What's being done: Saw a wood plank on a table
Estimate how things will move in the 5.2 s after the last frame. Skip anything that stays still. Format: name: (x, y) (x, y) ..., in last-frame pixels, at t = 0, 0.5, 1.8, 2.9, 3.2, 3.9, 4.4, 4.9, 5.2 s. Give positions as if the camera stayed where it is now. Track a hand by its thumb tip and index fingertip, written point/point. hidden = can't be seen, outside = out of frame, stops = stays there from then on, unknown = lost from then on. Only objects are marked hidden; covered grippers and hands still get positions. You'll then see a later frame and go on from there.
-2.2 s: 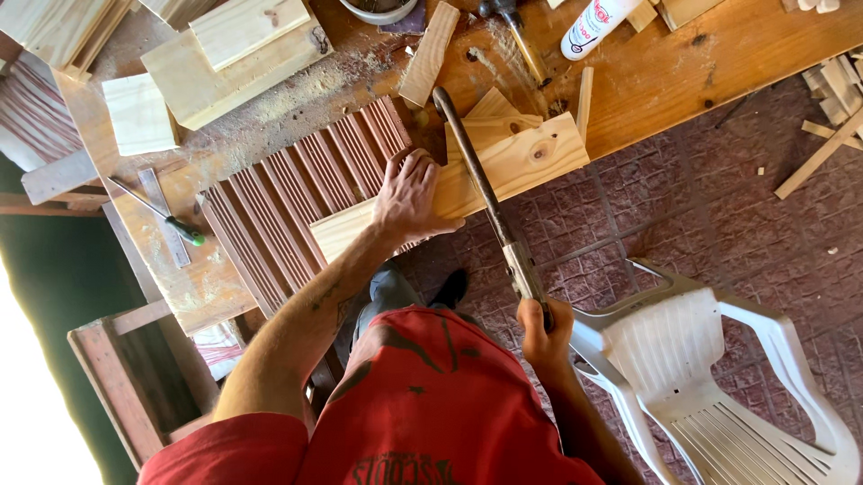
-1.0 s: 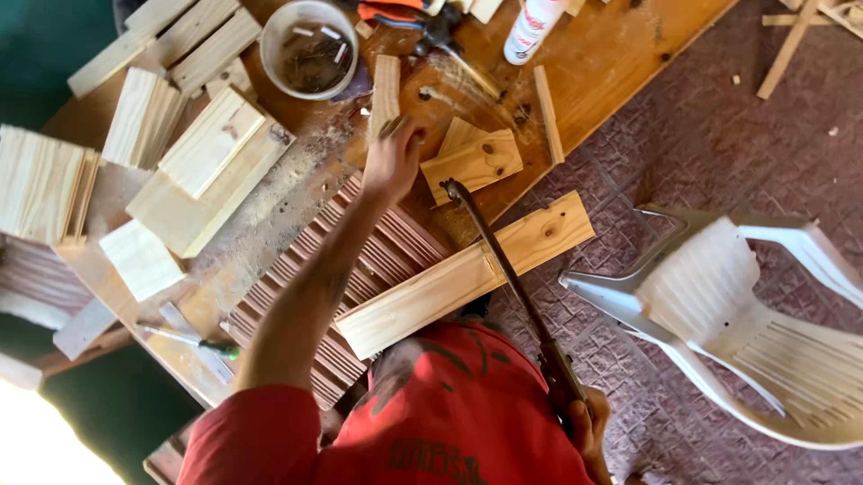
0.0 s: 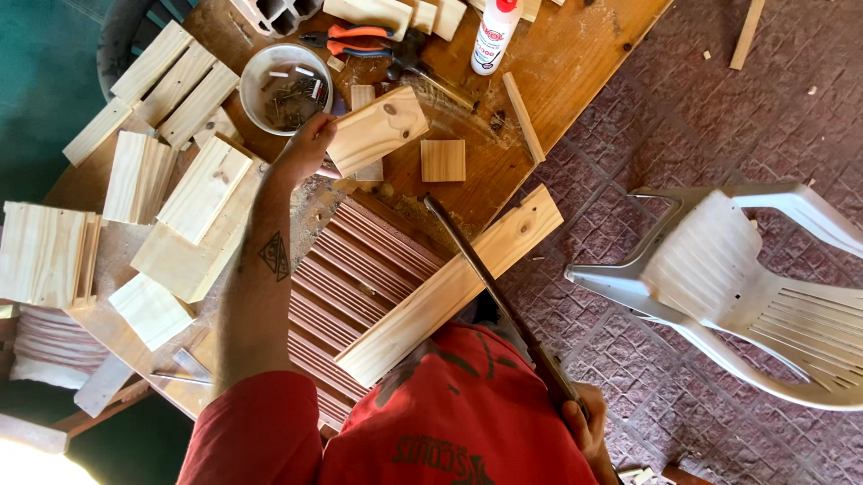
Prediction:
metal hacksaw: (504, 304) (469, 283) (460, 275) (459, 271) stops
short knotty pine piece: (376, 131) (298, 173) (257, 201) (275, 227) (243, 221) (195, 179) (206, 207) stops
left hand: (337, 125)/(344, 131) (275, 187)/(267, 168) (239, 183)/(263, 179) (246, 207)/(258, 198) (250, 216)/(233, 218) (202, 155)/(200, 142) (234, 207)/(187, 151) (247, 193)/(192, 148) (399, 278)/(368, 250)
right hand: (568, 404)/(572, 420) (548, 367)/(554, 382) (538, 348)/(544, 367) (538, 346)/(551, 364) (541, 343)/(556, 362) (542, 342)/(557, 361) (538, 344)/(547, 365) (537, 343)/(550, 362) (535, 341)/(551, 359)

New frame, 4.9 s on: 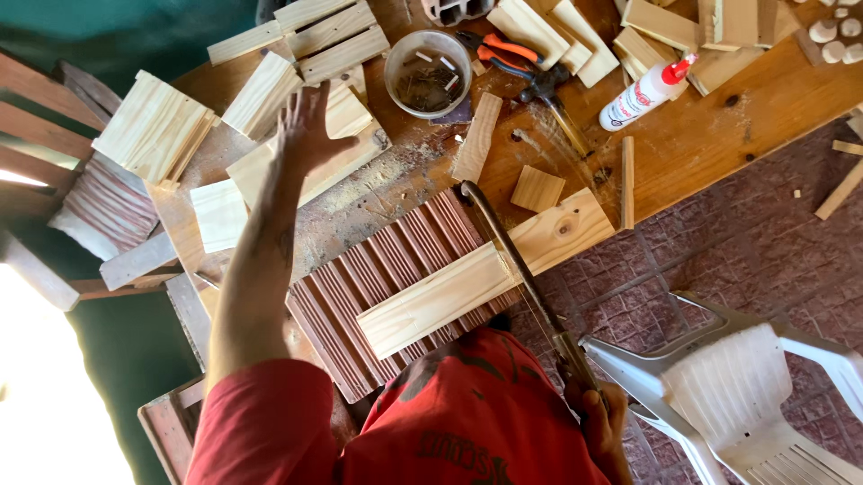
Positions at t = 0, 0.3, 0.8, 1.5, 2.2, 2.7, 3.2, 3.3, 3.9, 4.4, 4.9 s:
metal hacksaw: (529, 287) (531, 289) (541, 278) (514, 237) (536, 253) (511, 224) (506, 219) (535, 260) (504, 223) (505, 209) (534, 253)
left hand: (358, 145)/(331, 86) (466, 276)/(446, 239) (486, 302)/(470, 247) (489, 306)/(470, 252) (490, 303)/(469, 253) (487, 302)/(466, 250) (493, 307)/(468, 254) (494, 306)/(469, 258) (491, 307)/(466, 254) (490, 302)/(465, 251) (493, 299)/(463, 244)
right hand: (590, 389)/(590, 412) (588, 386)/(591, 410) (595, 365)/(600, 398) (565, 317)/(564, 342) (588, 331)/(583, 352) (576, 309)/(570, 328) (559, 294)/(558, 314) (597, 345)/(593, 362) (565, 310)/(565, 328) (561, 298)/(566, 303) (604, 351)/(604, 365)

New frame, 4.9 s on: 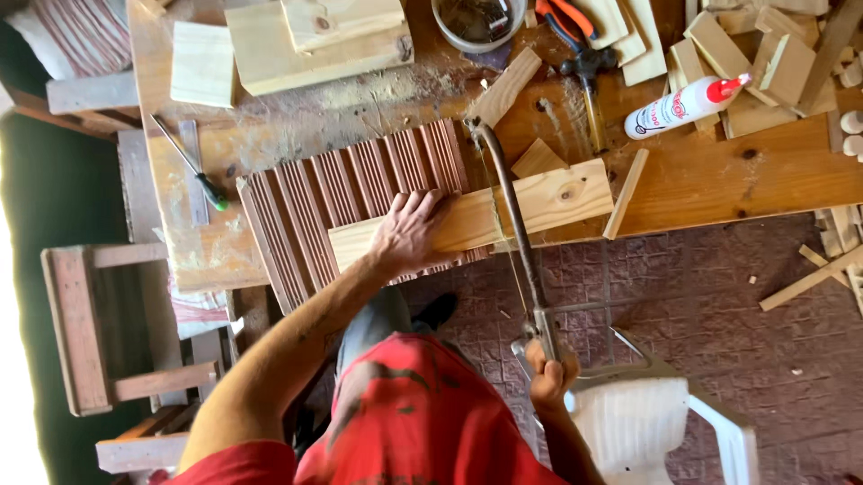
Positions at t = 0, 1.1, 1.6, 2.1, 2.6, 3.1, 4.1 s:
metal hacksaw: (518, 236) (515, 240) (510, 222) (509, 171) (520, 242) (516, 219) (519, 243)
right hand: (548, 350)/(542, 363) (554, 365)/(549, 372) (541, 338)/(537, 343) (527, 285)/(518, 300) (545, 341)/(534, 356) (533, 335)/(527, 340) (551, 332)/(537, 353)

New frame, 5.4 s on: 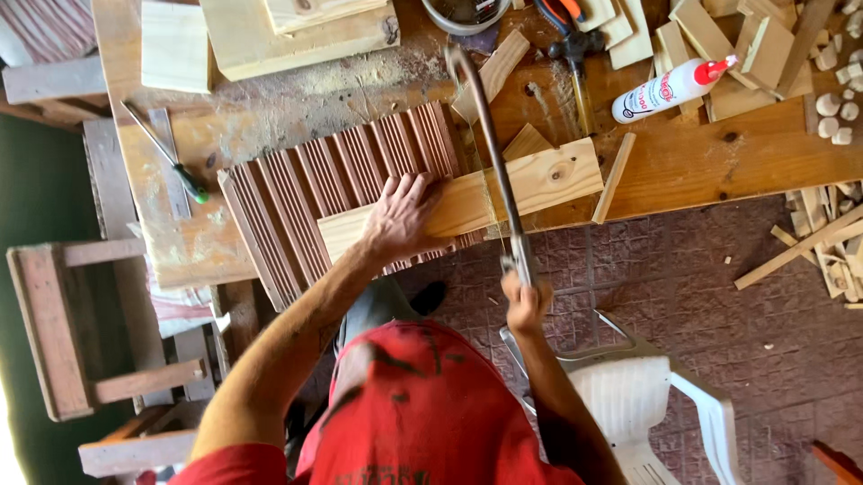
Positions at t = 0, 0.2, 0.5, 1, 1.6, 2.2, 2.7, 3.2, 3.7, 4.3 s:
metal hacksaw: (499, 175) (510, 228) (504, 189) (512, 218) (509, 209) (499, 193) (499, 175) (512, 233) (516, 228) (507, 195)
right hand: (533, 284)/(525, 305) (543, 324)/(533, 345) (532, 298)/(529, 317) (538, 321)/(526, 338) (536, 308)/(531, 327) (530, 295)/(523, 316) (524, 286)/(517, 303) (526, 320)/(524, 332) (535, 327)/(538, 342) (526, 322)/(520, 340)

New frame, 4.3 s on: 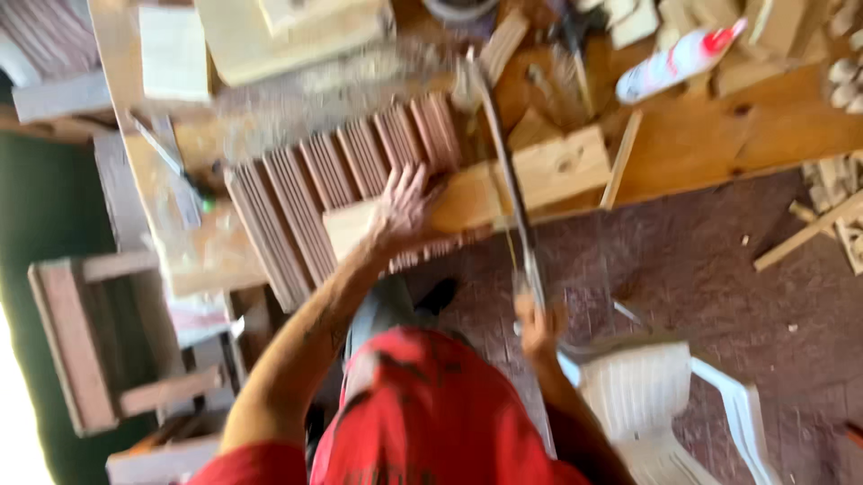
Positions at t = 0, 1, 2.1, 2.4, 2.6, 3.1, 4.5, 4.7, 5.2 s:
metal hacksaw: (510, 189) (508, 195) (504, 229) (495, 175) (505, 203) (488, 163) (496, 181) (510, 206) (490, 166)
left hand: (451, 248)/(448, 186) (445, 242)/(446, 183) (445, 240)/(444, 179) (448, 240)/(445, 179) (445, 237)/(447, 175) (448, 236)/(446, 173) (451, 233)/(442, 170) (451, 236)/(445, 169) (452, 237)/(444, 179)
right hand: (537, 315)/(532, 334) (533, 293)/(530, 311) (533, 324)/(527, 333) (527, 277)/(517, 302) (530, 298)/(522, 315) (524, 268)/(512, 287) (532, 266)/(528, 295) (539, 290)/(533, 320) (527, 259)/(518, 286)

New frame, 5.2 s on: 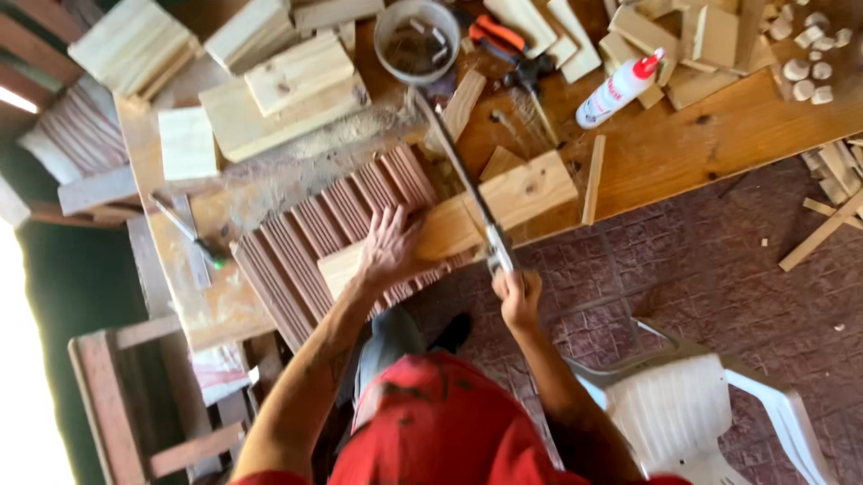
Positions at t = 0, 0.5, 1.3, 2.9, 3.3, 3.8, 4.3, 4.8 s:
metal hacksaw: (472, 195) (475, 191) (567, 226) (635, 257) (580, 230) (556, 189) (561, 185) (575, 183)
long pine plank: (449, 226) (452, 224) (396, 231) (376, 223) (376, 223) (376, 223) (376, 223) (385, 183)
short pine end piece: hidden hidden (514, 210) (390, 126) (286, 83) (299, 55) (292, 55) (292, 55)
left hand: (444, 264)/(430, 212) (441, 263)/(431, 207) (436, 252)/(421, 192) (364, 125)/(369, 126) (253, 86)/(254, 71) (262, 46)/(270, 36) (378, 167)/(379, 137) (403, 141)/(406, 129)
right hand: (519, 276)/(515, 304) (522, 279)/(524, 312) (602, 350)/(582, 368) (674, 400)/(644, 409) (614, 350)/(593, 372) (579, 303)/(556, 330) (569, 309)/(542, 330) (602, 310)/(576, 333)

